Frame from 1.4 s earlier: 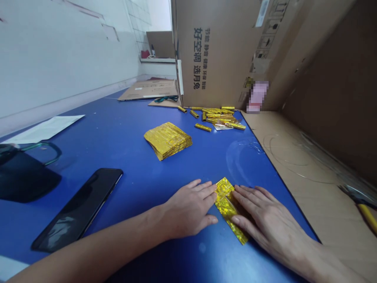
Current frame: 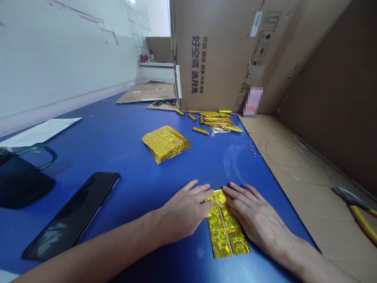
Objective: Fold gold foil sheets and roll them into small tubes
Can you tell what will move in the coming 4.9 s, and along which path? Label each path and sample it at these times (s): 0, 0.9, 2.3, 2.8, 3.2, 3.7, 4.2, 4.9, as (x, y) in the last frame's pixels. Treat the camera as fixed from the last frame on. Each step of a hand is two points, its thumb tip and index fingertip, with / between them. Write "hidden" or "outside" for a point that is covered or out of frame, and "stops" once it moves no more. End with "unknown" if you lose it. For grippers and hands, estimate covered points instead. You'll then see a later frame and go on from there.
left hand: (207, 212)/(213, 206) (211, 224)/(216, 203) (210, 237)/(212, 206) (208, 233)/(211, 201) unknown
right hand: (236, 207)/(224, 205) (232, 216)/(218, 198) (221, 236)/(209, 196) (232, 226)/(222, 194) (236, 229)/(225, 195) unknown

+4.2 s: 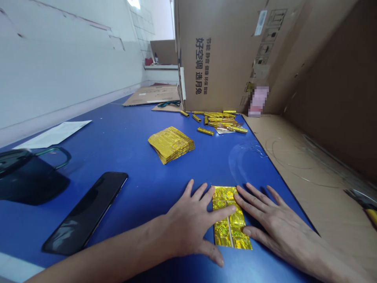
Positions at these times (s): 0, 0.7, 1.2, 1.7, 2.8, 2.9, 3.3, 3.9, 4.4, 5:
folded gold foil sheet: (230, 216) (229, 216) (228, 217) (229, 216) (229, 216) (228, 216) (229, 217) (230, 217) (220, 192) (218, 190)
left hand: (225, 268)/(234, 206) (226, 277)/(234, 212) (230, 275)/(233, 212) (229, 271)/(233, 213) (236, 256)/(227, 193) (234, 248)/(225, 193) (224, 243)/(222, 194) (225, 248)/(222, 194) (216, 210)/(214, 176) (217, 210)/(213, 174)
right hand: (246, 231)/(234, 198) (251, 247)/(236, 194) (248, 246)/(233, 200) unknown

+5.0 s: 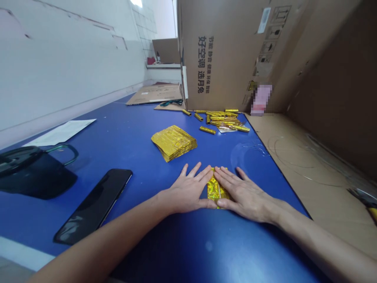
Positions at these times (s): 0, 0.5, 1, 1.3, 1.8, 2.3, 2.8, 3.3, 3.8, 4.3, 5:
right hand: (219, 203)/(214, 172) (229, 201)/(222, 175) (231, 205)/(224, 176) (243, 213)/(226, 182) (239, 220)/(228, 186) (235, 206)/(226, 186) (238, 221)/(224, 183) (234, 212)/(225, 199) (241, 207)/(226, 195) (237, 197)/(229, 190) (232, 186)/(232, 194)

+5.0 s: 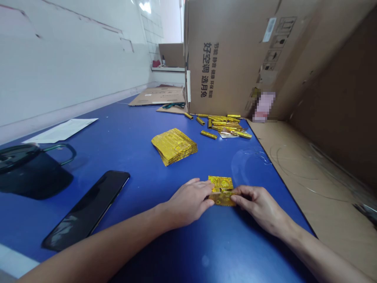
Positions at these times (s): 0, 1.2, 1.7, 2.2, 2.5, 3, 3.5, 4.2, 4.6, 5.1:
left hand: (213, 202)/(216, 193) (218, 207)/(223, 198) (219, 210)/(223, 200) (219, 210)/(224, 199) (217, 210)/(224, 199) (218, 211)/(224, 199) (223, 224)/(226, 199) (233, 264)/(230, 207) unknown
right hand: (232, 196)/(232, 204) (231, 193)/(230, 196) (234, 195)/(231, 198) (235, 194)/(230, 198) (233, 194)/(229, 194) (231, 195)/(227, 187) stops

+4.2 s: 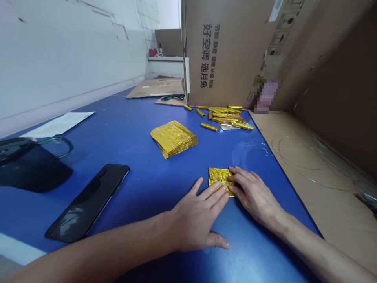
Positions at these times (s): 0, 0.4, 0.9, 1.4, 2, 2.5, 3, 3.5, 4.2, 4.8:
right hand: (233, 187)/(227, 181) (234, 186)/(225, 180) (234, 187)/(226, 180) (233, 187)/(227, 182) (229, 190)/(227, 181) (232, 189)/(227, 181) (236, 185)/(229, 172) (238, 184)/(230, 172) (227, 206)/(222, 175) (229, 211)/(222, 175)

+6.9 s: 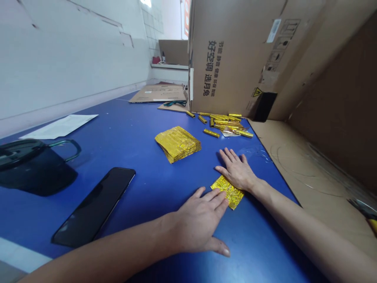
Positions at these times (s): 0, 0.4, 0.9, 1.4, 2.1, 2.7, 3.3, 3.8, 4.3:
left hand: (235, 258)/(230, 202) (247, 253)/(232, 201) (246, 251)/(233, 200) (226, 247)/(229, 199) (240, 253)/(233, 202) (252, 262)/(239, 201) stops
right hand: (216, 167)/(219, 151) (212, 164)/(217, 146) (207, 166)/(213, 152) stops

